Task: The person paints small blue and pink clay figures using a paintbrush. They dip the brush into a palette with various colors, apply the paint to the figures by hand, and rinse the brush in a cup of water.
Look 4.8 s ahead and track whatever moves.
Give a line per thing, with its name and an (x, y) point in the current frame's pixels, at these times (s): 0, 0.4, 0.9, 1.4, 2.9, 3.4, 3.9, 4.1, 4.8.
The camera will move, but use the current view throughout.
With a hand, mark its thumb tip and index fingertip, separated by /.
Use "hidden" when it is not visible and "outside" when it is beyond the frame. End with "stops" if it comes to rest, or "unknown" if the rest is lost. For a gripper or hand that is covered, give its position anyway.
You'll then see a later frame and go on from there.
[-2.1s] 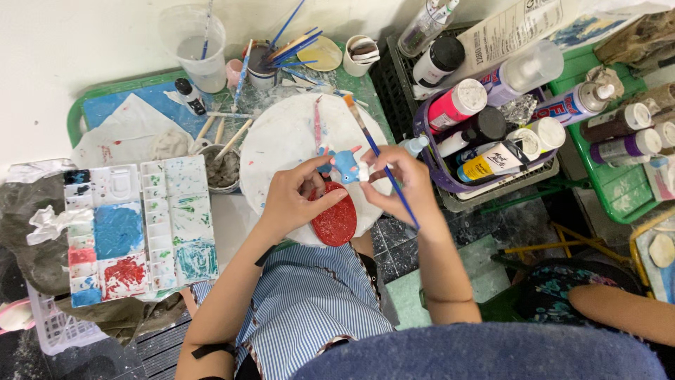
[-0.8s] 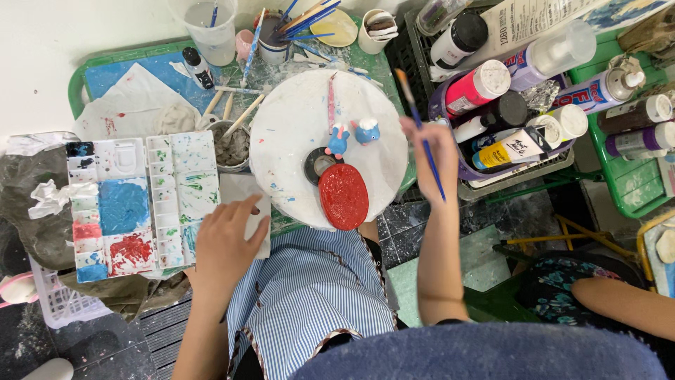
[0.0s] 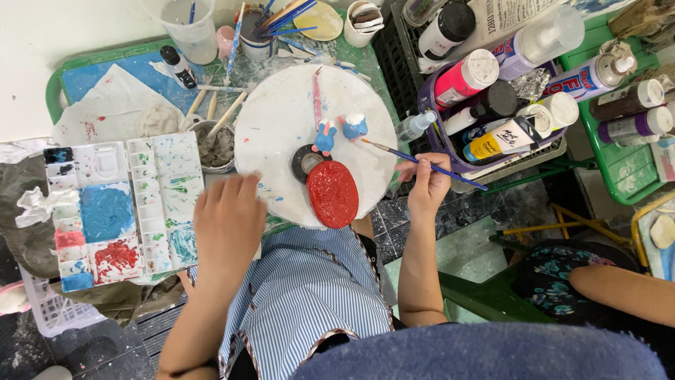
blue-handled flat paintbrush: (424, 164) (422, 152) (429, 149) (428, 140) (400, 173) (417, 158) (427, 158) (434, 174) (267, 245)
left hand: (254, 200)/(253, 178) (343, 130)/(356, 119) (344, 126)/(351, 119) (348, 128)/(354, 119) (342, 130)/(353, 120) (344, 130)/(354, 121) (342, 131)/(354, 122) (326, 136)/(350, 114) (221, 276)/(215, 268)
right hand: (427, 159)/(423, 158) (423, 146)/(417, 147) (434, 140)/(427, 144) (441, 132)/(428, 136) (392, 158)/(385, 160) (416, 151)/(408, 149) (437, 152)/(420, 152) (444, 170)/(429, 166) (263, 254)/(266, 250)

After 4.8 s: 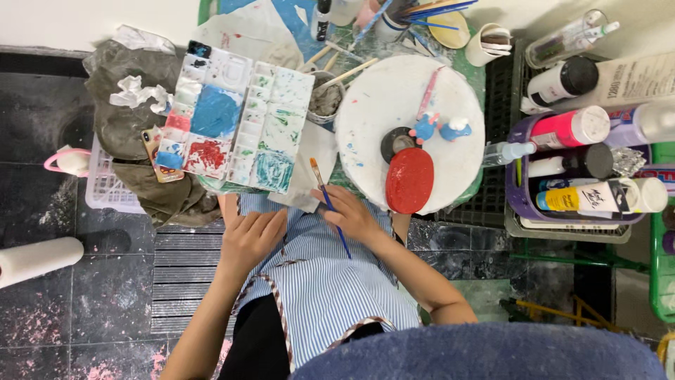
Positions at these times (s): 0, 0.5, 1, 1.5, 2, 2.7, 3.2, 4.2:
blue-handled flat paintbrush: (330, 208) (326, 199) (330, 199) (328, 197) (326, 197) (447, 188) (514, 194) (511, 189)
white paper towel: (311, 167) (307, 171) (312, 169) (316, 164) (318, 166) (350, 143) stops
left hand: (282, 217)/(282, 208) (274, 202)/(272, 195) (289, 199)/(283, 194) (299, 198)/(295, 188) (300, 207)/(296, 186) (298, 217)/(299, 202) (375, 177)/(385, 155) (456, 129)/(466, 133)
right hand: (321, 214)/(329, 212) (320, 205)/(323, 202) (323, 205)/(324, 200) (325, 206)/(323, 199) (325, 210)/(324, 203) (449, 184)/(440, 180) (516, 186)/(518, 188) (510, 180)/(513, 182)

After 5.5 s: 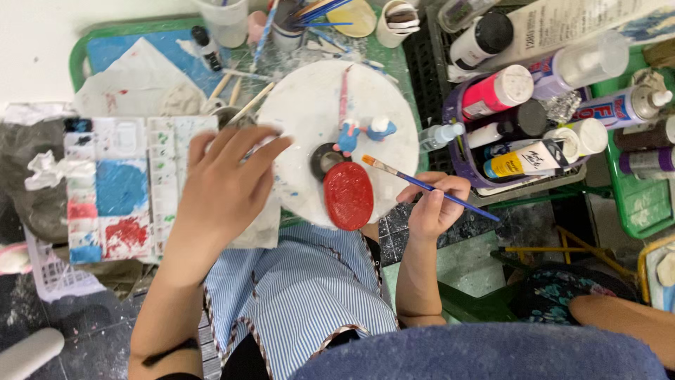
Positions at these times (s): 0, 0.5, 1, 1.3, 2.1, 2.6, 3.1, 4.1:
blue-handled flat paintbrush: (430, 188) (294, 254) (314, 247) (366, 216) (194, 213) (394, 173) (445, 167) (451, 167)
white paper towel: (260, 224) (260, 224) (237, 206) (249, 207) stops
left hand: (267, 169)/(284, 145) (240, 264)/(233, 248) (248, 253)/(240, 234) (252, 252)/(242, 231) (236, 264)/(229, 245) (252, 234)/(252, 223) (366, 128)/(386, 120) (366, 127)/(381, 122)
right hand: (436, 191)/(440, 186) (286, 255)/(287, 248) (304, 246)/(305, 243) (360, 212)/(359, 207) (202, 219)/(193, 210) (404, 172)/(410, 175) (451, 159)/(451, 160) (455, 163)/(455, 163)

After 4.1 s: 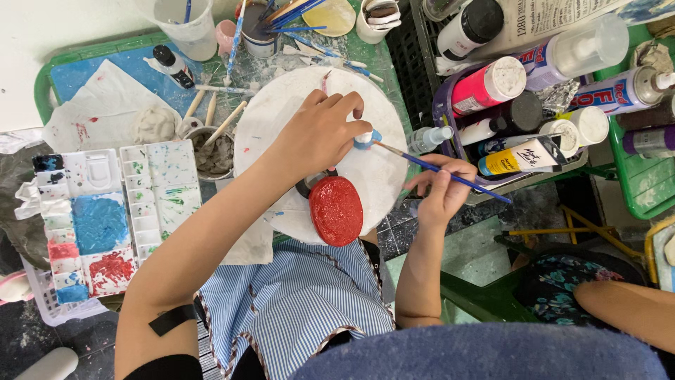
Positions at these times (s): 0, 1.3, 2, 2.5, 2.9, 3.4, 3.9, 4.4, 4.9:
blue-handled flat paintbrush: (442, 172) (435, 170) (424, 178) (429, 182) (431, 187) (432, 182) (432, 178) (445, 180) (445, 181)
right hand: (445, 168)/(446, 167) (435, 167)/(438, 167) (419, 175)/(422, 171) (427, 182)/(430, 175) (426, 184)/(429, 178) (428, 181)/(434, 174) (427, 176)/(429, 170) (443, 178)/(447, 175) (444, 173)/(446, 172)

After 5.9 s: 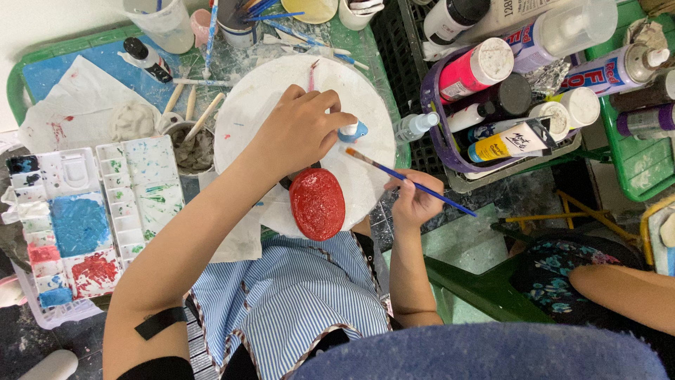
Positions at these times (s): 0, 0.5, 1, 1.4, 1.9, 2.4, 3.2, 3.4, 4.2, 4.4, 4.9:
blue-handled flat paintbrush: (411, 183) (418, 165) (396, 185) (312, 272) (294, 255) (297, 258) (322, 260) (335, 250) (212, 248) (168, 266) (162, 262)
white paper towel: (238, 236) (238, 236) (238, 236) (238, 236) (222, 217) (224, 216) (227, 213) (226, 219) (212, 201) stops
left hand: (334, 132)/(349, 127) (335, 132)/(350, 126) (216, 210)/(225, 185) (239, 278)/(246, 264) (238, 244)/(256, 246) (239, 243)/(251, 239) (243, 241)/(255, 239) (240, 252)/(250, 248) (128, 311)/(138, 299) (102, 305)/(114, 295) (96, 298)/(101, 287)
right hand: (408, 177)/(413, 174) (434, 160)/(425, 162) (421, 176)/(409, 179) (301, 270)/(306, 265) (288, 257)/(286, 252) (288, 261)/(287, 257) (311, 263)/(314, 259) (338, 252)/(336, 246) (209, 253)/(203, 240) (165, 272)/(157, 263) (162, 268)/(143, 265)

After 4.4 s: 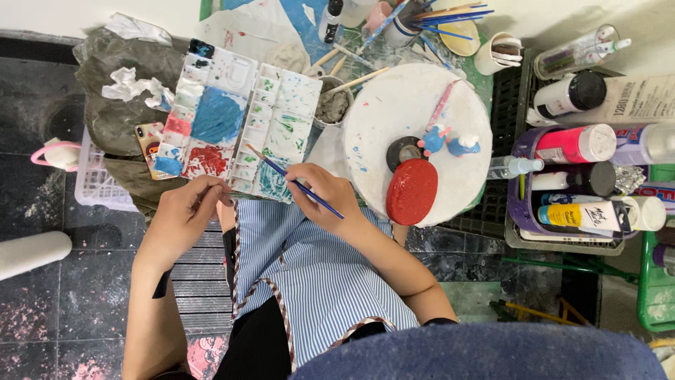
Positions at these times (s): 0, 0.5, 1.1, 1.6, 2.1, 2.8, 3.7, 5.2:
blue-handled flat paintbrush: (295, 182) (303, 175) (492, 226) (500, 216) (496, 213) (499, 208) (486, 211) (490, 214)
left hand: (218, 190)/(225, 187) (224, 180)/(226, 174) (430, 168)/(445, 156) (459, 153)/(477, 145) stops
right hand: (289, 186)/(291, 175) (297, 180)/(293, 169) (489, 226)/(498, 223) (497, 215)/(506, 213) (491, 210)/(500, 209) (495, 207)/(504, 207) (480, 203)/(485, 203) (485, 208)/(491, 209)

